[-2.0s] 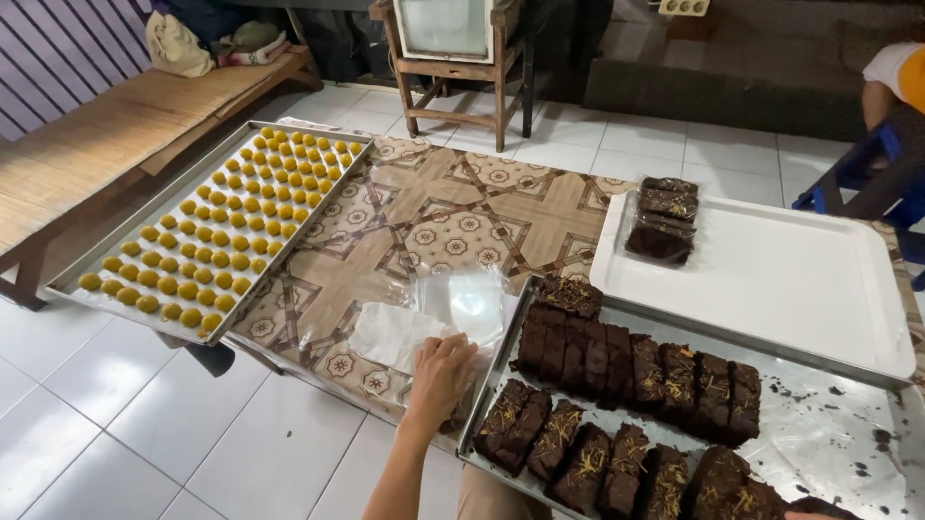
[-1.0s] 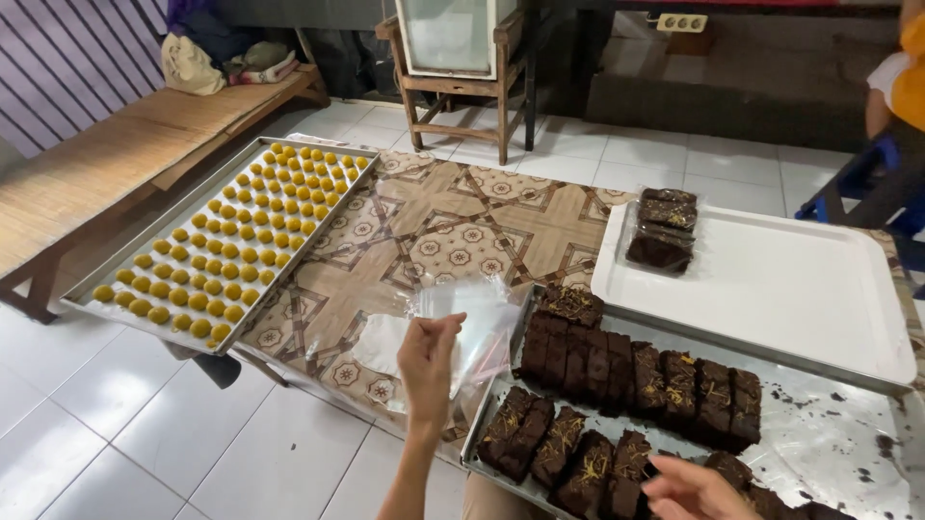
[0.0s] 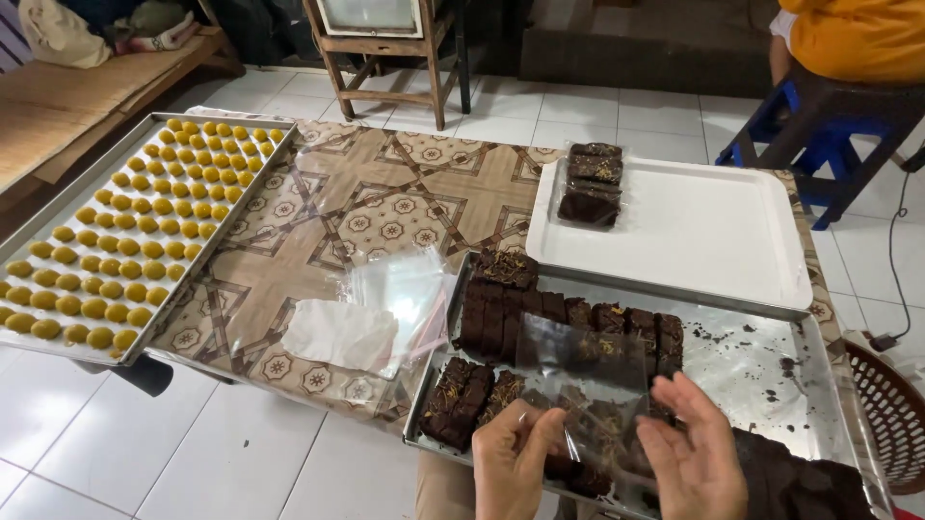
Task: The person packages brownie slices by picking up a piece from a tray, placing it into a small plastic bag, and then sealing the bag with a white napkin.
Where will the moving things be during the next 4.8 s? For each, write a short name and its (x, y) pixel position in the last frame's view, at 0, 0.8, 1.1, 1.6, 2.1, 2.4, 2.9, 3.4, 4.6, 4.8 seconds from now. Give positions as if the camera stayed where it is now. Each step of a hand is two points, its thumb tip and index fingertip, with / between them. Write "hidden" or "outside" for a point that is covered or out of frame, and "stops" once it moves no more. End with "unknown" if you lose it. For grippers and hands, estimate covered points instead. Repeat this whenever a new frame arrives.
small clear plastic bag: (581, 387) (593, 395) (598, 389) (589, 379) (614, 380) (573, 405) (566, 420) (575, 413) (549, 440) (537, 452)
white napkin: (340, 334) (340, 334) (340, 334) (340, 334) (340, 334) (340, 334) (340, 334) (329, 337) (365, 364) (363, 363)
left hand: (559, 411)/(548, 448) (581, 439)/(560, 448) (573, 448)/(594, 450) (641, 458)/(634, 417) (666, 490)/(658, 460) (545, 399)/(542, 373) (473, 389)/(465, 359) (354, 350)/(354, 349) (415, 386)/(416, 402) (413, 387)/(402, 399)
right hand: (642, 435)/(670, 385) (637, 428)/(630, 412) (625, 443)/(615, 422) unknown

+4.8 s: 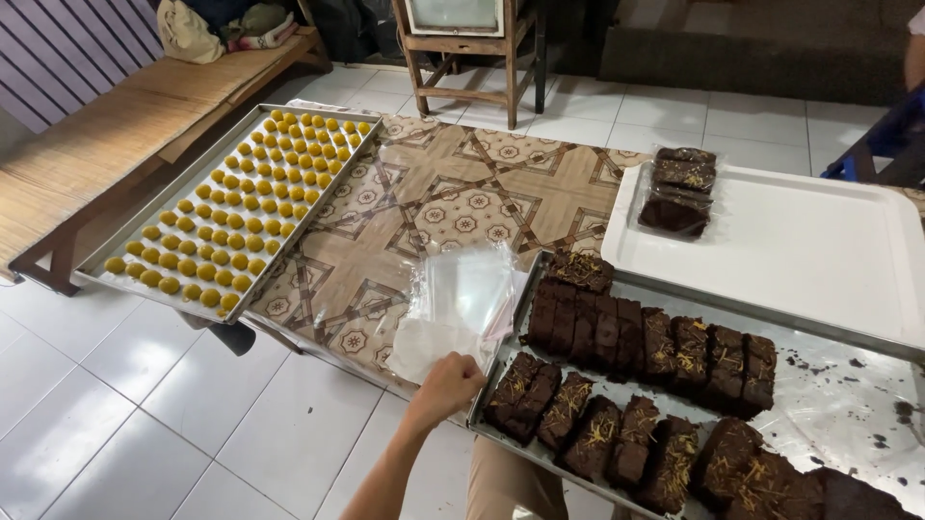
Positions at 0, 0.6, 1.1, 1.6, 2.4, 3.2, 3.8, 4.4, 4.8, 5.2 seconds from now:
small clear plastic bag: (598, 462) (566, 485) (536, 507) (635, 464) (624, 427) (602, 405) (592, 407) (587, 408) (582, 410) (562, 408)
brownie slice with cheese topping: (723, 456) (723, 456) (723, 456) (723, 456) (723, 456) (723, 456) (738, 458) (738, 471) (710, 442) (710, 442)
left hand: (477, 380)/(467, 389) (486, 377)/(479, 378) (483, 366)/(480, 365) (602, 445)/(579, 376) (593, 388)/(591, 374) (566, 364)/(577, 352) (557, 370)/(570, 359) (548, 370)/(561, 359) (536, 370)/(550, 358) (509, 371)/(527, 363)

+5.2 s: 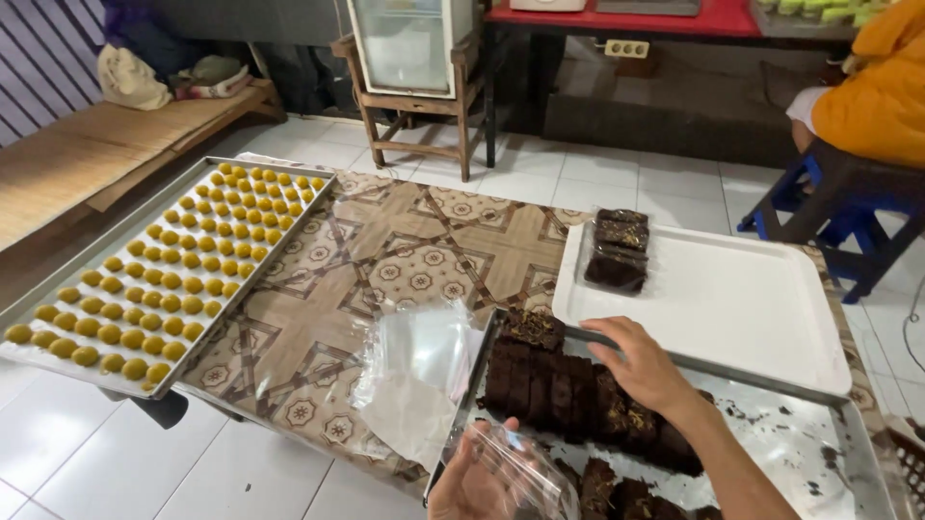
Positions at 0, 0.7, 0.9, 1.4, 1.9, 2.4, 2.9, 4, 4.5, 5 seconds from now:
small clear plastic bag: (520, 474) (488, 453) (489, 453) (499, 451) (499, 446) (498, 436) (527, 396) (563, 446) (573, 436) (577, 459)
brownie slice with cheese topping: (535, 324) (531, 326) (538, 327) (565, 324) (581, 337) (607, 336) (667, 470) (630, 496) (620, 484) (630, 506)
left hand: (465, 436)/(484, 425) (445, 427)/(457, 427) (449, 424)/(463, 423) (452, 420)/(466, 418) (449, 416)/(462, 413) (453, 415)/(459, 404) (483, 388)/(480, 365) (514, 454)/(528, 398) (498, 474)/(537, 365) (505, 418)/(536, 408)
right hand: (591, 346)/(580, 326) (494, 303)/(504, 325) (507, 302)/(519, 316) (568, 321)/(542, 307) (584, 343)/(564, 318) (603, 333)/(593, 313) (670, 448)/(647, 424) (642, 477)/(610, 448) (636, 478)/(622, 450) (652, 484)/(625, 452)

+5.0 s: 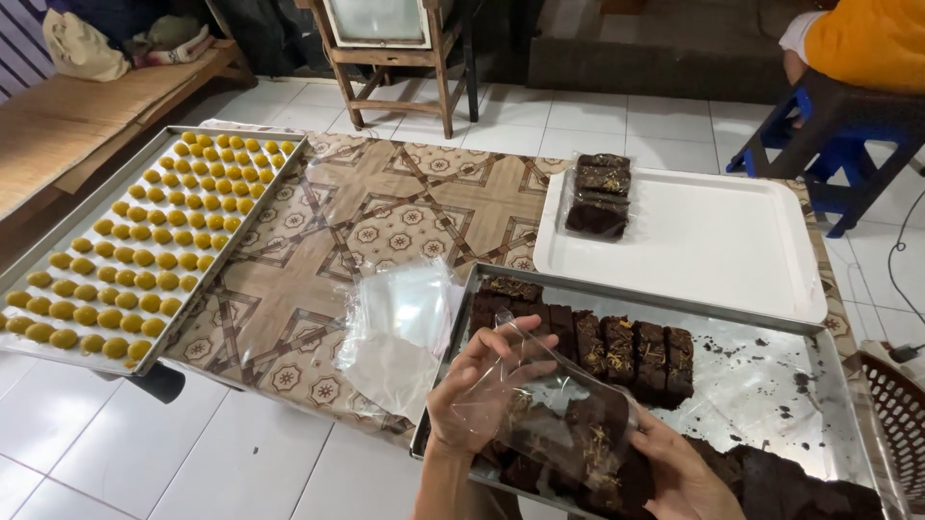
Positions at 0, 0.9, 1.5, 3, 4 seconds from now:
small clear plastic bag: (552, 404) (562, 402) (571, 390) (587, 418) (595, 439)
brownie slice with cheese topping: (607, 445) (601, 439) (607, 423) (610, 392) (600, 405)
left hand: (475, 371)/(507, 358) (504, 384)/(529, 333) (520, 391)/(543, 336) (495, 374)/(596, 382) (550, 387)/(587, 367)
right hand: (628, 423)/(604, 395) (629, 429)/(606, 392) (636, 416)/(624, 378) (619, 377)/(612, 372) (648, 401)/(624, 379)

